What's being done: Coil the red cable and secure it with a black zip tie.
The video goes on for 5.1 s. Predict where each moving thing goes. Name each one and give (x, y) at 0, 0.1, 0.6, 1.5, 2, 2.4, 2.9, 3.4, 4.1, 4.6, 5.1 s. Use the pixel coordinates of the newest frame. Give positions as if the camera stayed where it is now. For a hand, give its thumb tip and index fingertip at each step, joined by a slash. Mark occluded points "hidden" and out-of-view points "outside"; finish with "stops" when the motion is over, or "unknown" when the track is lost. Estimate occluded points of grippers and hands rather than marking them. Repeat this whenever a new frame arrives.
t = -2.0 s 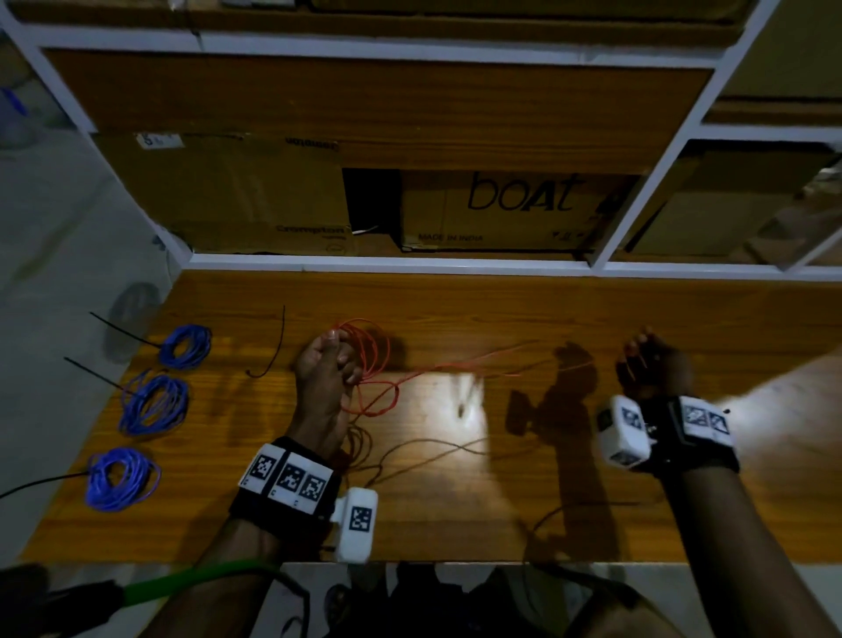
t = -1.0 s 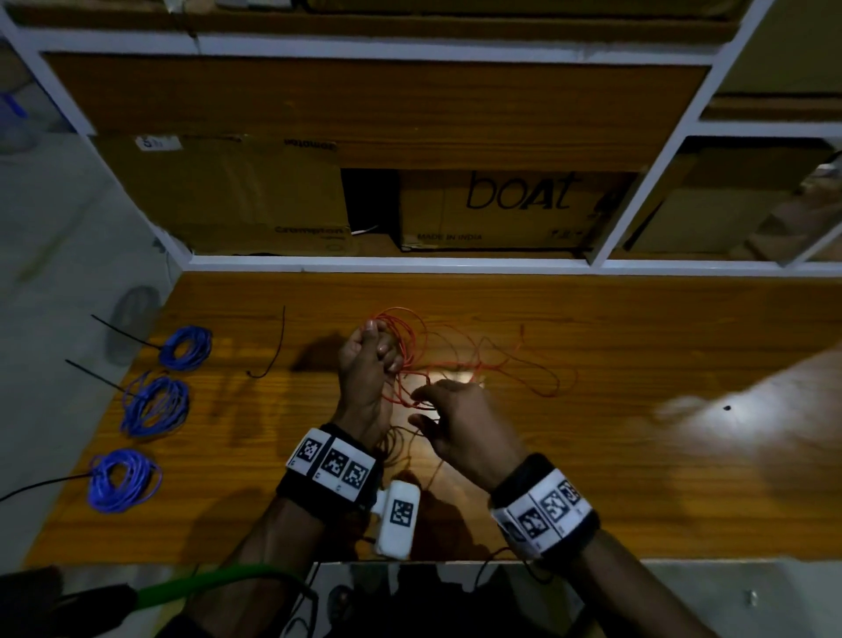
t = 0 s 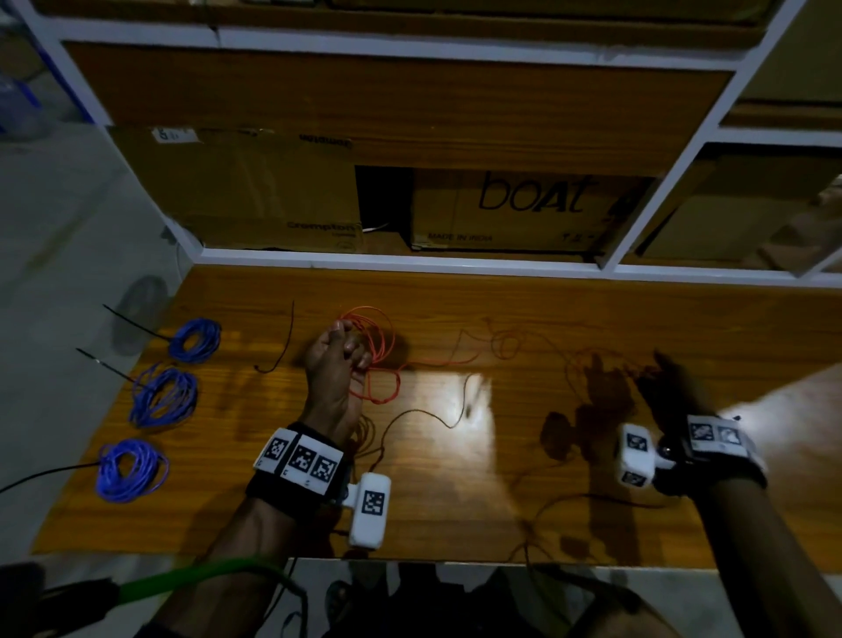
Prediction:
red cable: (375, 346) (380, 345) (406, 345) (432, 354) (449, 349) (436, 343) (447, 342) (432, 342) (448, 344) (447, 353) (453, 354)
left hand: (334, 325)/(348, 328) (344, 324)/(357, 328) (373, 319)/(388, 328) (415, 328)/(429, 337) (463, 365)/(467, 349) (456, 362)/(445, 349) (451, 346)/(453, 355) (427, 329)/(431, 347) (449, 340)/(452, 354) (452, 349)/(459, 357) (448, 353)/(447, 356)
right hand: (640, 360)/(646, 359) (609, 368)/(618, 394) (419, 410)/(425, 392) (503, 356)/(490, 363) (485, 380)/(481, 345) (471, 375)/(488, 336) (472, 370)/(461, 364) (468, 382)/(465, 370) (476, 366)/(476, 364) (480, 366)/(480, 365) (501, 359)/(493, 378)

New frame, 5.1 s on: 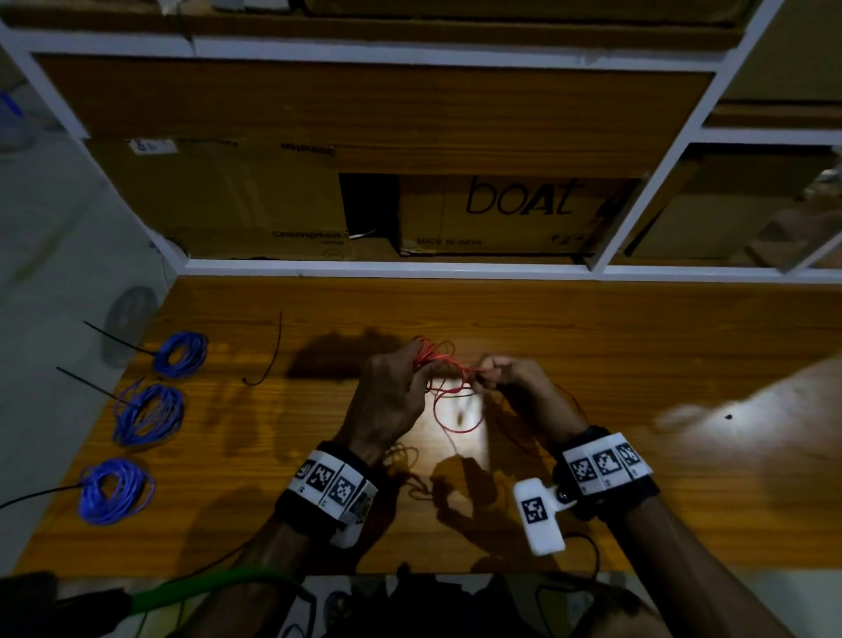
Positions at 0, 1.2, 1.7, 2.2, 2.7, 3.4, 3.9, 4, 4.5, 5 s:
red cable: (441, 364) (381, 367) (403, 378) (363, 372) (333, 374) (392, 389) (385, 401) (388, 404) (391, 409) (382, 405)
left hand: (436, 363)/(435, 366) (373, 351)/(380, 360) (397, 360)/(406, 370) (358, 359)/(367, 370) (329, 359)/(335, 366) (396, 379)/(395, 376) (393, 390)/(389, 386) (399, 393)/(397, 391) (409, 401)/(406, 400) (393, 413)/(386, 423)
right hand: (490, 368)/(482, 388) (562, 363)/(564, 386) (453, 404)/(447, 375) (506, 383)/(502, 373) (661, 376)/(659, 376) (439, 388)/(432, 399) (426, 418)/(424, 424) (418, 419)/(425, 429) (415, 405)/(416, 406) (467, 372)/(469, 408)

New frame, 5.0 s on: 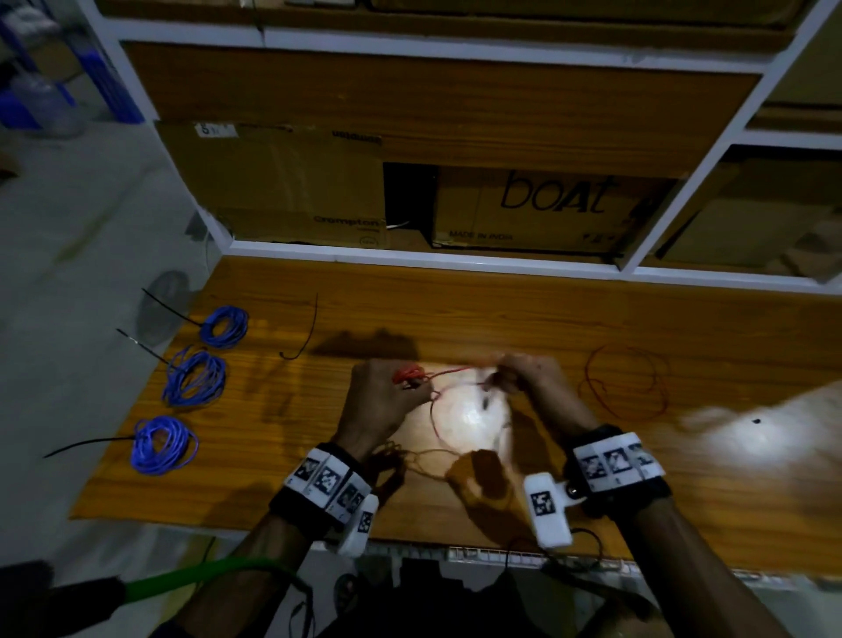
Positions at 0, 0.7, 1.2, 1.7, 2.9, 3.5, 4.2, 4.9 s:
red cable: (418, 378) (356, 366) (336, 371) (376, 377) (418, 373) (425, 374) (427, 376) (437, 381)
left hand: (428, 387)/(421, 395) (374, 379)/(363, 385) (351, 379)/(343, 386) (390, 381)/(386, 385) (425, 365)/(427, 363) (432, 367)/(431, 366) (434, 360)/(430, 365) (444, 355)/(440, 362)
right hand: (501, 351)/(501, 387) (675, 332)/(704, 379) (688, 316)/(698, 323) (602, 385)/(625, 345) (478, 348)/(470, 353) (476, 342)/(467, 348) (454, 381)/(455, 386) (463, 381)/(468, 378)

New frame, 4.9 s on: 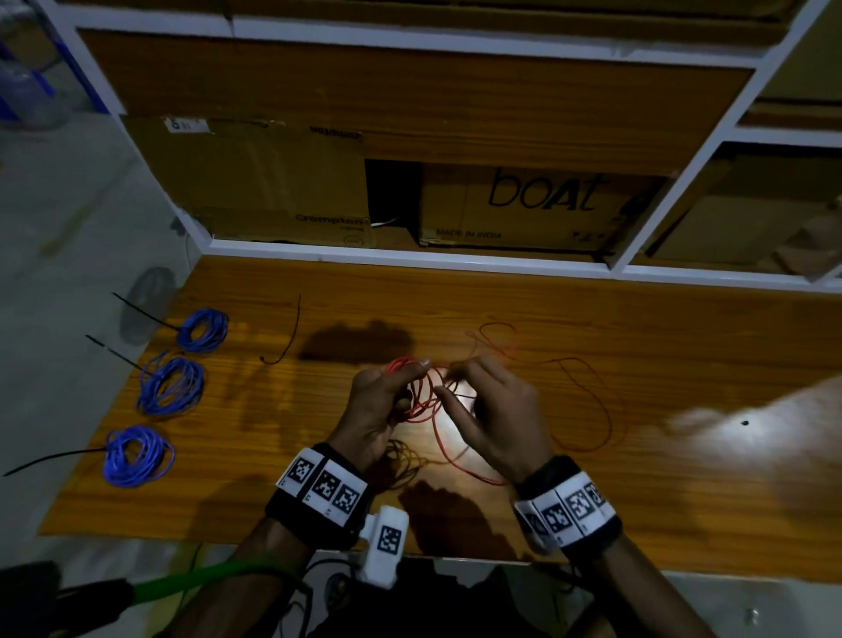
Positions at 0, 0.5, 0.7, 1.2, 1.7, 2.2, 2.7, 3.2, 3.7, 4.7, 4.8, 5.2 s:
red cable: (418, 391) (438, 389) (441, 388) (439, 401) (420, 399) (415, 390) (406, 362) (439, 397) (472, 402) (481, 356) (476, 335) (434, 329)
left hand: (426, 363)/(422, 369) (442, 361)/(439, 381) (450, 364)/(442, 385) (438, 372)/(449, 381) (397, 368)/(401, 391) (391, 363)/(402, 380) (380, 339)/(395, 358) (422, 376)/(427, 402) (471, 400)/(488, 420) (465, 336)/(482, 353) (457, 330)/(472, 344) (410, 304)/(414, 317)
right hand: (444, 391)/(450, 388) (482, 338)/(472, 345) (498, 332)/(494, 320) (458, 390)/(443, 365) (578, 323)/(584, 329) (571, 358)/(574, 363) (426, 418)/(426, 440) (453, 417)/(495, 431) (506, 374)/(483, 384) (487, 391)/(490, 387) (486, 392)/(486, 386) (474, 406)/(483, 428)

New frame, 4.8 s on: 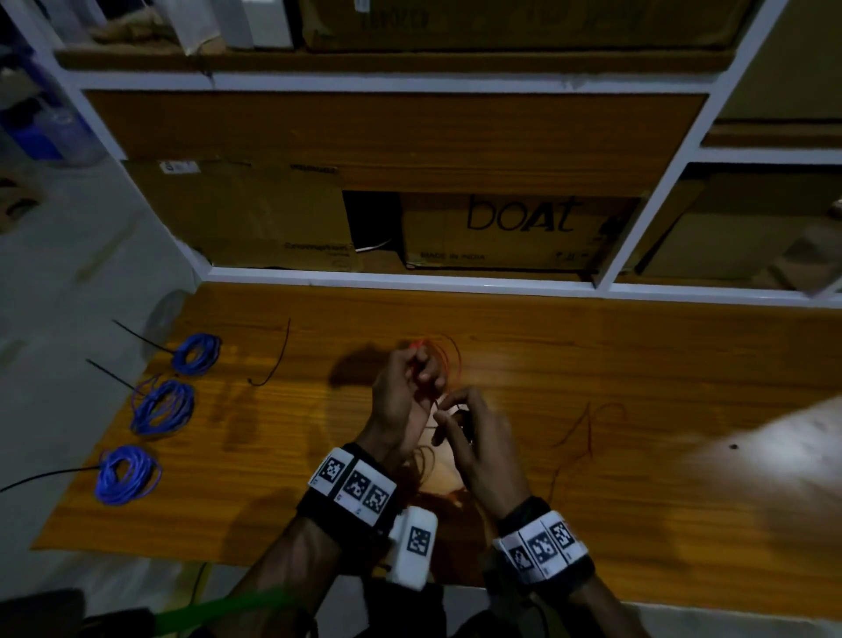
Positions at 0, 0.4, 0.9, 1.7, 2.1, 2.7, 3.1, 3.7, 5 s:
red cable: (432, 359) (394, 353) (422, 427) (420, 341) (429, 314) (443, 341) (459, 377) (422, 332) (445, 373)
left hand: (415, 354)/(426, 368) (370, 330)/(370, 343) (406, 422)/(403, 446) (418, 317)/(447, 315) (422, 297)/(447, 290) (428, 310)/(469, 324) (448, 361)/(478, 375) (405, 312)/(435, 305) (456, 367)/(469, 397)
right hand: (439, 416)/(441, 409) (434, 428)/(444, 451) (473, 371)/(462, 383) (439, 365)/(421, 367) (451, 357)/(442, 378) (485, 398)/(492, 414) (503, 334)/(486, 340) (452, 359)/(441, 385) (468, 347)/(476, 367)

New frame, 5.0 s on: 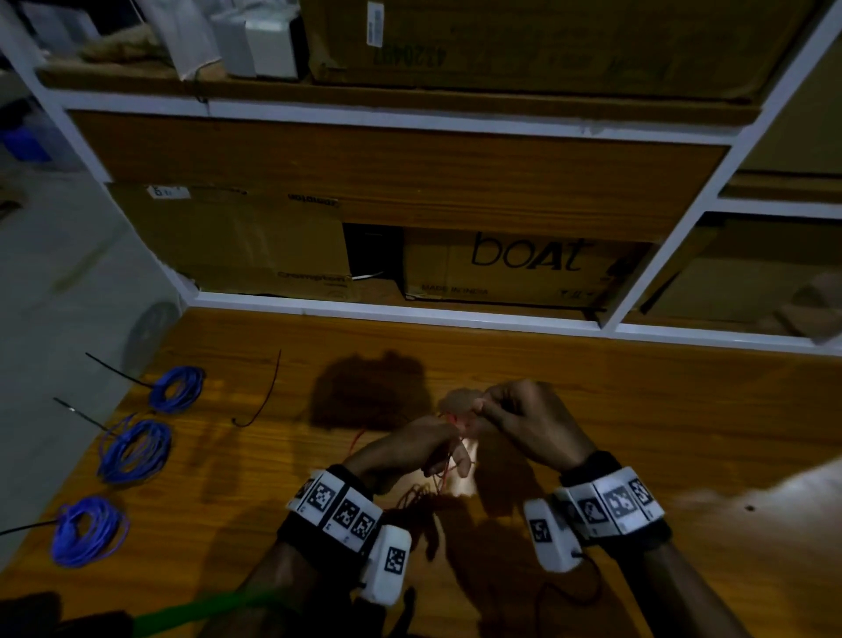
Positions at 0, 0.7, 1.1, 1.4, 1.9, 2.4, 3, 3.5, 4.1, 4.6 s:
red cable: (450, 431) (434, 391) (444, 396) (452, 426) (447, 412) (429, 393) (465, 415) (459, 446) (447, 420) (432, 387)
left hand: (462, 425)/(475, 460) (423, 365)/(450, 358) (426, 373)/(464, 374) (446, 401)/(472, 428) (450, 406)/(462, 430) (427, 368)/(447, 365) (457, 401)/(487, 418) (467, 452)/(461, 481) (448, 400)/(468, 418) (423, 371)/(457, 376)
right hand: (475, 404)/(484, 426) (442, 435)/(438, 457) (451, 447)/(455, 471) (471, 428)/(466, 430) (481, 403)/(486, 416) (447, 452)/(421, 424) (479, 446)/(473, 460) (480, 429)/(496, 433) (451, 451)/(447, 466) (453, 455)/(460, 486)

